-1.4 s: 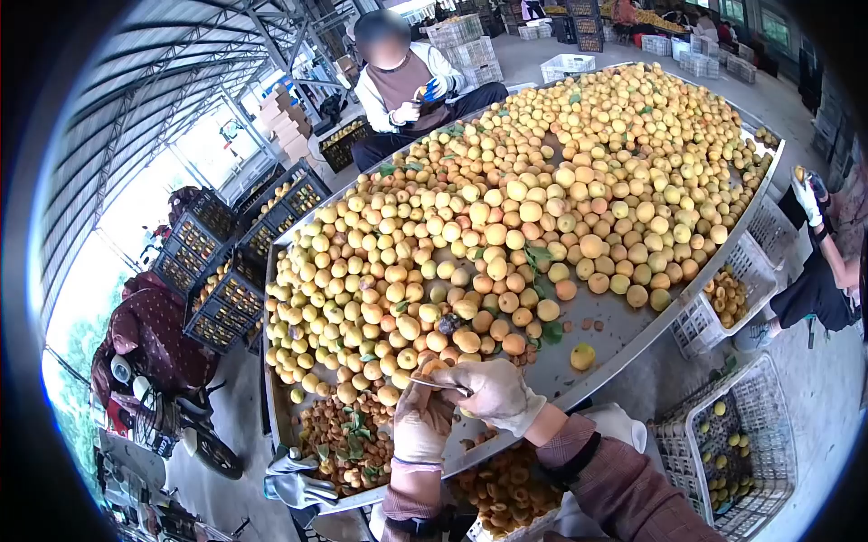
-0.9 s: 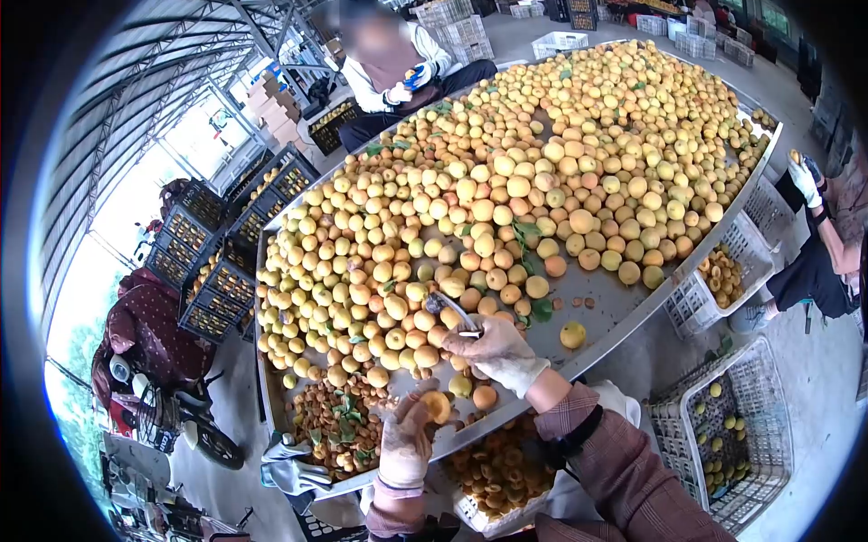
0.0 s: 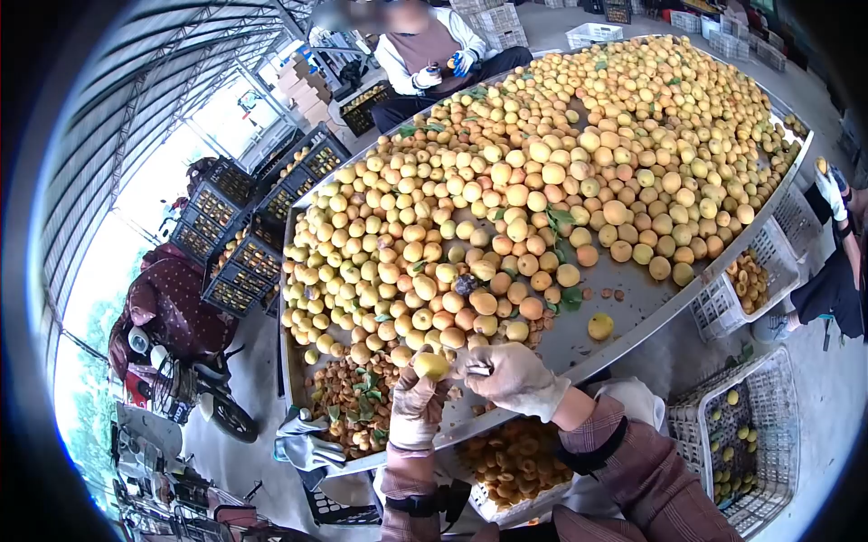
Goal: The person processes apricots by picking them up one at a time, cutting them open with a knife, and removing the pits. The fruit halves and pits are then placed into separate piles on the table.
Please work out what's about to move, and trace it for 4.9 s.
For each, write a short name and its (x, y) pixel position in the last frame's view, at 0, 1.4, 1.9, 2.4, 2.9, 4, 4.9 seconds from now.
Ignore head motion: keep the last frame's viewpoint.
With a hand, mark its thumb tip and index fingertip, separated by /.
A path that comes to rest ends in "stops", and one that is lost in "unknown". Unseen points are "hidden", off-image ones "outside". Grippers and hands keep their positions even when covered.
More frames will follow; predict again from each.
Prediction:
red-handled curved knife: (473, 369) (457, 376) (472, 362) (469, 363) (482, 349) (494, 370) (542, 314)
yellow apricot: (430, 364) (434, 354) (452, 350) (456, 357) (456, 365) (433, 357) (498, 382)
left hand: (428, 380)/(429, 349) (428, 362)/(427, 331) (479, 365)/(447, 330) (479, 376)/(457, 338) (471, 379)/(449, 345) (400, 346)/(426, 331) (488, 359)/(495, 357)
right hand: (465, 380)/(458, 374) (443, 390)/(441, 379) (448, 377)/(449, 367) (462, 402)/(462, 399) (452, 370)/(450, 349) (476, 401)/(458, 389) (502, 313)/(494, 290)

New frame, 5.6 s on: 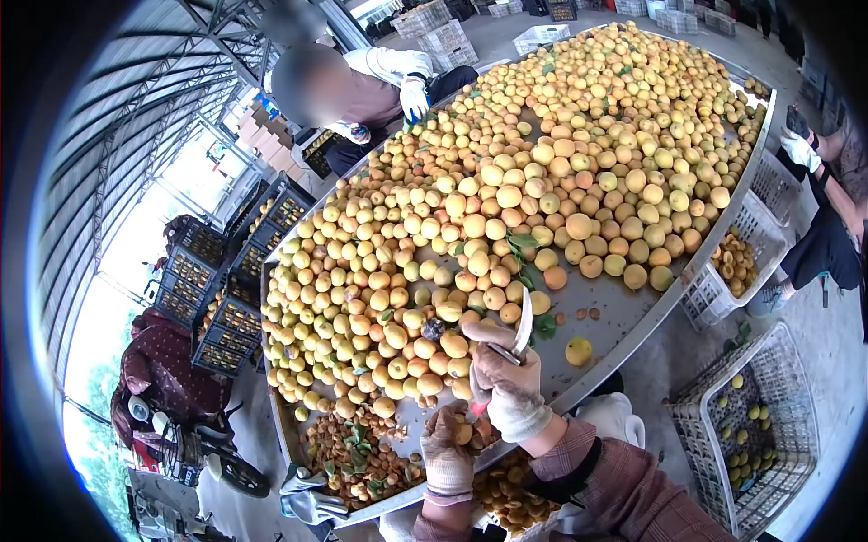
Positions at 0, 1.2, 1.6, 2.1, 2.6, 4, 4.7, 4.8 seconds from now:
red-handled curved knife: (514, 352) (529, 344) (520, 343) (509, 353) (521, 338) (504, 354) (463, 394) (453, 412)
yellow apricot: (461, 431) (463, 428) (460, 430) (461, 439) (428, 424) (454, 467) hidden hidden
orange blushed apricot: hidden hidden hidden hidden (478, 429) (478, 429) (421, 414) (408, 415)
left hand: (442, 412)/(460, 408) (435, 413)/(462, 392) (437, 411)/(461, 394) (441, 413)/(474, 421) (398, 411)/(411, 387) (437, 461)/(450, 445) (402, 423)/(403, 401) (396, 424)/(395, 399)
right hand: (476, 353)/(466, 331) (501, 337)/(496, 314) (493, 339)/(485, 318) (487, 351)/(478, 328) (499, 325)/(486, 305) (478, 342)/(463, 331) (441, 407)/(420, 396) (433, 428)/(418, 414)

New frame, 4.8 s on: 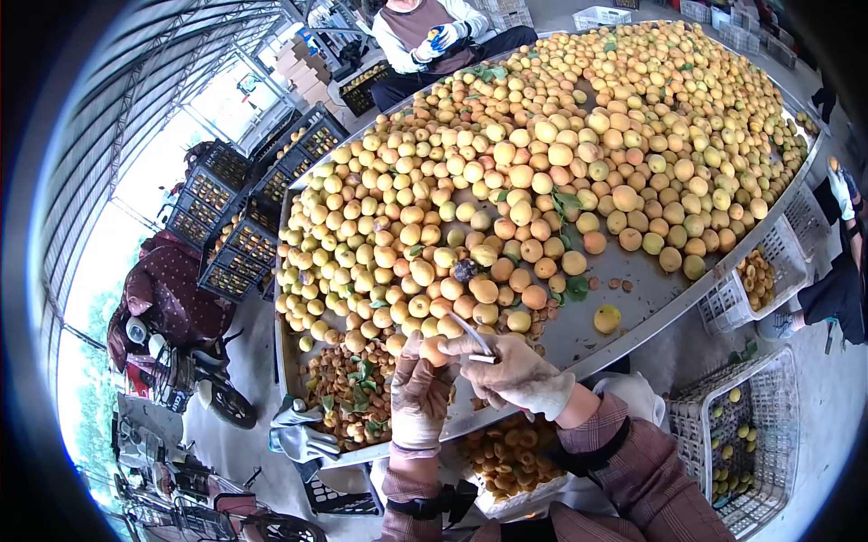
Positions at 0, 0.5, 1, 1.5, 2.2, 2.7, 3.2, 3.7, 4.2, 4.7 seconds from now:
red-handled curved knife: (486, 354) (467, 372) (459, 380) (456, 383) (464, 381) (504, 380) (477, 356) (509, 341) (545, 313) (561, 291)
orange blushed apricot: (435, 351) (437, 361) (424, 354) (430, 362) (447, 371) (422, 368) (453, 379) (424, 376) (489, 381) hidden
left hand: (420, 360)/(423, 334) (439, 375)/(430, 348) (414, 368)/(406, 334) (421, 379)/(405, 338) (464, 385)/(446, 347) (424, 376)/(417, 349) (467, 391)/(452, 361) (408, 377)/(427, 356) (477, 375)/(492, 363) (413, 345)/(404, 331)
right hand: (463, 368)/(447, 352) (455, 384)/(456, 381) (447, 402)/(446, 401) (450, 391)/(445, 386) (451, 408)/(445, 406) (532, 398)/(478, 423) (453, 380)/(458, 364) (482, 355)/(465, 344) (511, 305)/(501, 283) (564, 255)/(554, 237)

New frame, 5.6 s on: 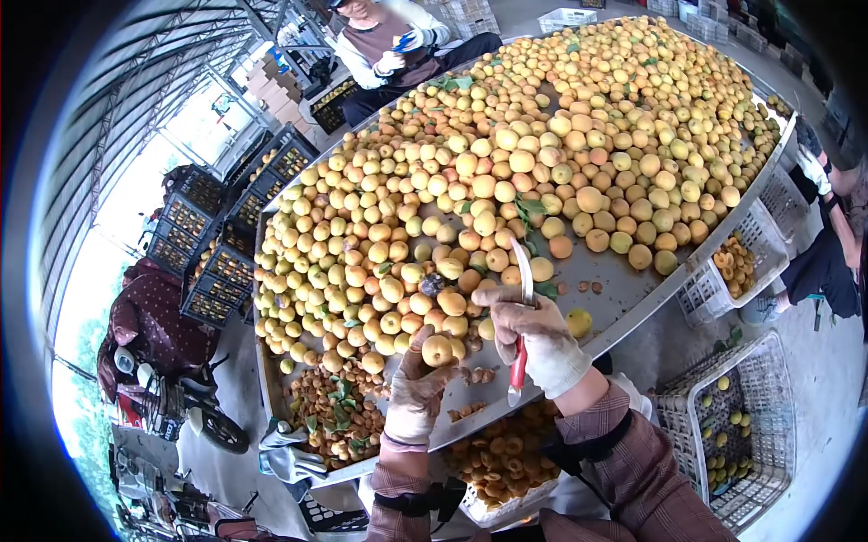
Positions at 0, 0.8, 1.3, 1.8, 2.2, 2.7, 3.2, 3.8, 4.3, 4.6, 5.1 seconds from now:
red-handled curved knife: (525, 314) (446, 382) (433, 371) (456, 357) (477, 342) (512, 323) (482, 342) (463, 314) (433, 352) (489, 302) (524, 300)
golden apricot: (437, 351) (421, 369) (422, 360) (442, 364) (400, 368) (437, 393) (461, 401) (384, 347) (400, 366) (480, 441) hidden
left hand: (448, 369)/(434, 332) (428, 383)/(384, 339) (436, 395)/(412, 340) (460, 386)/(450, 344) (381, 375)/(393, 341) (410, 378)/(438, 363) (443, 369)/(458, 367) (375, 352)/(370, 327) (379, 366)/(393, 348) (419, 439)/(414, 407) (578, 535)/(574, 503)
right hand: (500, 312)/(483, 301) (442, 394)/(442, 384) (443, 396)/(446, 405) (426, 376)/(430, 353) (448, 357)/(429, 343) (490, 306)/(474, 282) (448, 344)/(427, 323) (436, 316)/(424, 302) (415, 354)/(416, 350) (455, 302)/(444, 289) (499, 271)/(479, 269)

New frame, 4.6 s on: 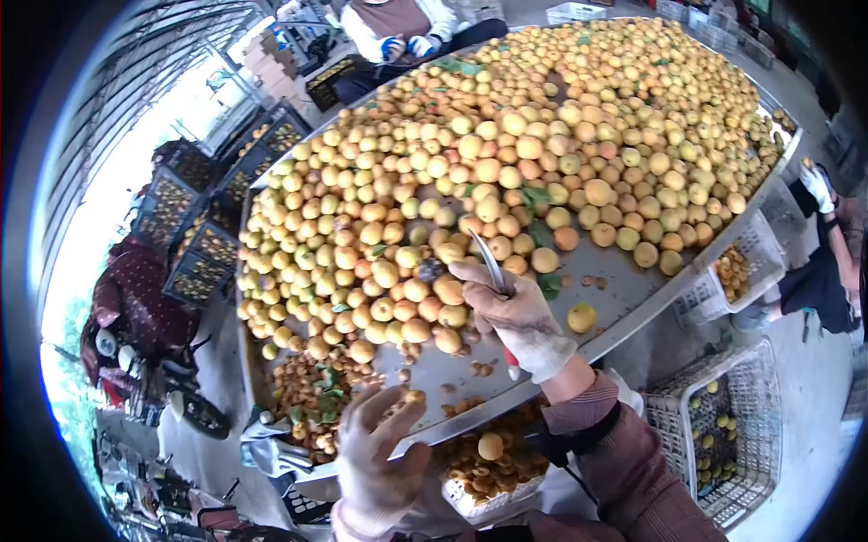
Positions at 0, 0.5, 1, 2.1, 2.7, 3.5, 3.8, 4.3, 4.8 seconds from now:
red-handled curved knife: (502, 294) (540, 293) (547, 288) (425, 387) (430, 381) (457, 360) (450, 347) (447, 401) (511, 317)
pale orange apricot: hidden hidden hidden (385, 367) (398, 370) (379, 355) (423, 377) (374, 372) (439, 388)
left hand: (423, 443)/(419, 409) outside/(597, 512) (448, 356)/(452, 330) (379, 382)/(370, 336) (410, 387)/(360, 333) (390, 365)/(378, 332) (446, 389)/(433, 351) (344, 369)/(370, 346) (414, 381)/(436, 365)
right hand: (466, 292)/(452, 277) (517, 260)/(492, 257) (527, 278)/(498, 266) (417, 402)/(412, 392) (418, 399)/(414, 390) (440, 384)/(430, 386) (425, 372)/(424, 354) (432, 436)/(419, 426) (485, 297)/(473, 275)

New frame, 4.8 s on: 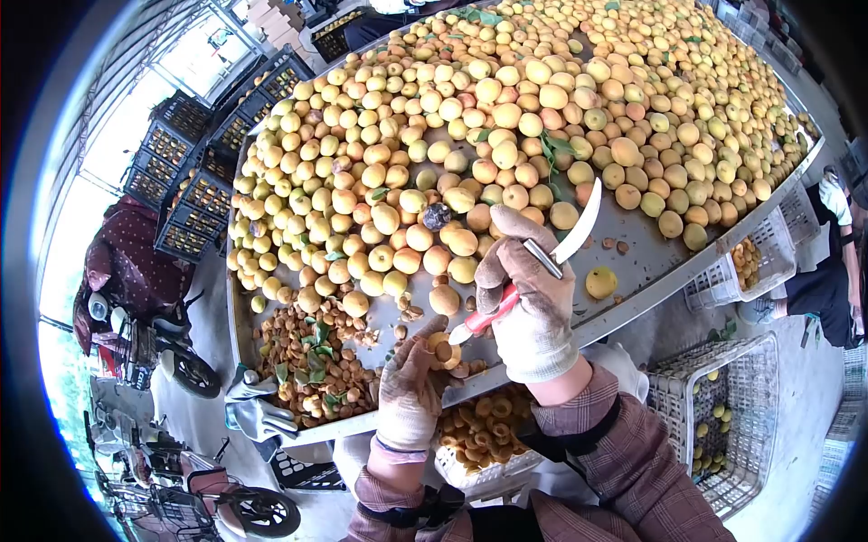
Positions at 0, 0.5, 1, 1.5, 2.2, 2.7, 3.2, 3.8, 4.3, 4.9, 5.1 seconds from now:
red-handled curved knife: (540, 271) (518, 255) (450, 274) (474, 264) (605, 220) (647, 224) (449, 356) (436, 365) (432, 363) (460, 319) (461, 311)
pale orange apricot: (442, 351) (456, 345) (388, 289) (440, 408) hidden hidden hidden hidden hidden hidden hidden
pale orange apricot: (445, 299) (445, 299) (445, 299) (445, 299) (446, 319) (443, 333) (383, 342) (391, 347) (403, 346) (424, 336) (428, 348)
left hand: (414, 341)/(440, 324) (434, 314)/(455, 318) (368, 297)/(381, 271) (425, 420)/(441, 380) (459, 329)/(453, 305) (434, 341)/(433, 298) (351, 353)/(367, 307) (398, 378)/(349, 296) (430, 370)/(395, 310) (444, 356)/(421, 308) (452, 376)/(433, 320)
right hand: (511, 243)/(495, 217) (478, 241)/(463, 219) (422, 282)/(407, 258) (444, 279)/(440, 269) (589, 187)/(571, 170) (645, 191)/(631, 172) (430, 372)/(417, 360) (419, 385)/(414, 375) (416, 366)/(414, 348) (426, 339)/(424, 306) (428, 347)/(428, 320)

